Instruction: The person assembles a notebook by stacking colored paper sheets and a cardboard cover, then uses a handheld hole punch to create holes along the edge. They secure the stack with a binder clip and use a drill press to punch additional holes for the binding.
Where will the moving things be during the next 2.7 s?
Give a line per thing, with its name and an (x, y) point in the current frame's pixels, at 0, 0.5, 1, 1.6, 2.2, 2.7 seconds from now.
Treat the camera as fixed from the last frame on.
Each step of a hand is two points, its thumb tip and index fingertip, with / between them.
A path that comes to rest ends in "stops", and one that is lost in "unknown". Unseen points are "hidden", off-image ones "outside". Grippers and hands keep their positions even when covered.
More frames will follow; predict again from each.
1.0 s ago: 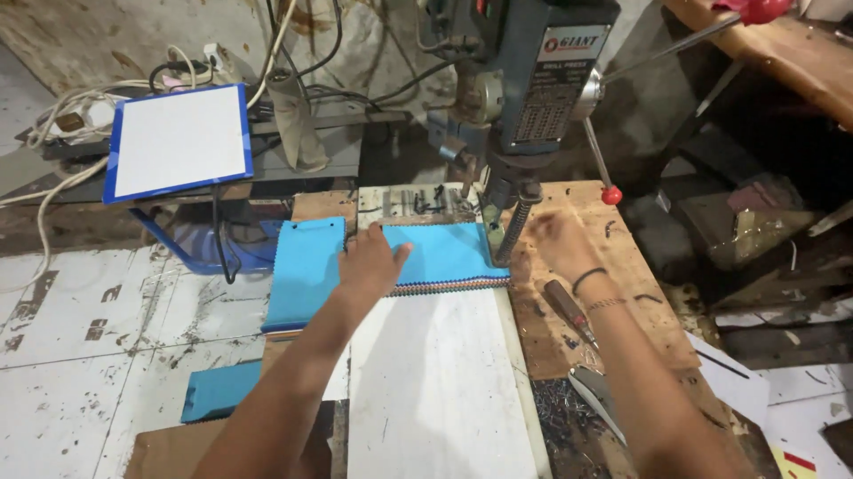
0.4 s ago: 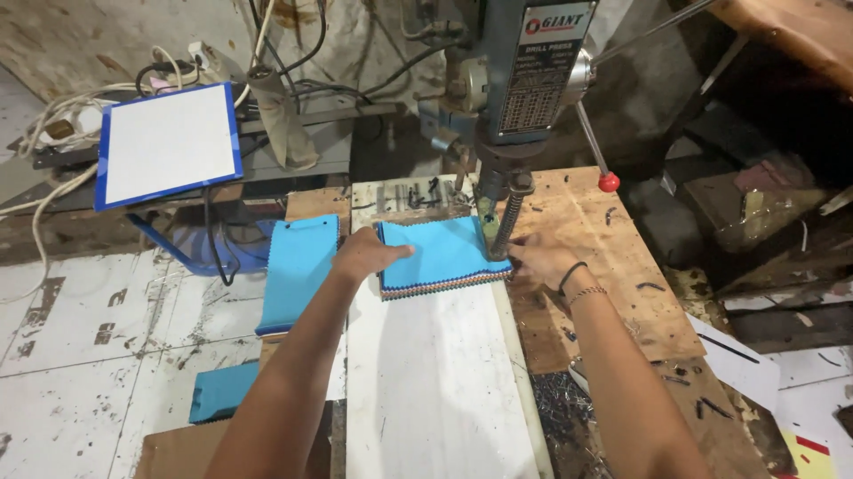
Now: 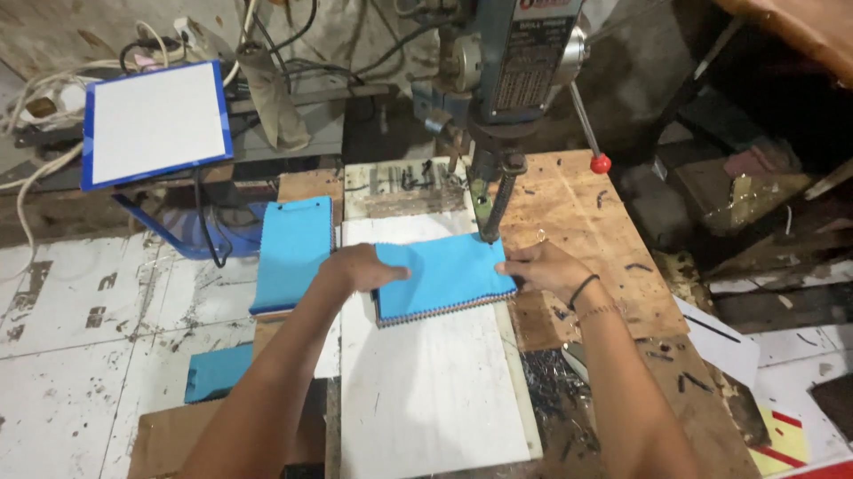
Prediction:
blue-topped stack of zigzag-edged sheets: (441, 277) (427, 360) (429, 364) (426, 364) stops
brown-handled awl: (567, 291) (567, 291) (562, 286) (555, 318) (527, 335) (492, 326)
left hand: (418, 275)/(372, 272) (471, 324)/(440, 303) (487, 337)/(455, 311) (479, 328)/(465, 324) (474, 319)/(451, 324) (473, 316)/(467, 313)
right hand: (499, 267)/(508, 262) (489, 342)/(498, 329) (544, 298)/(555, 268) (563, 339)/(582, 299) (529, 360)/(541, 317) (488, 351)/(486, 313)

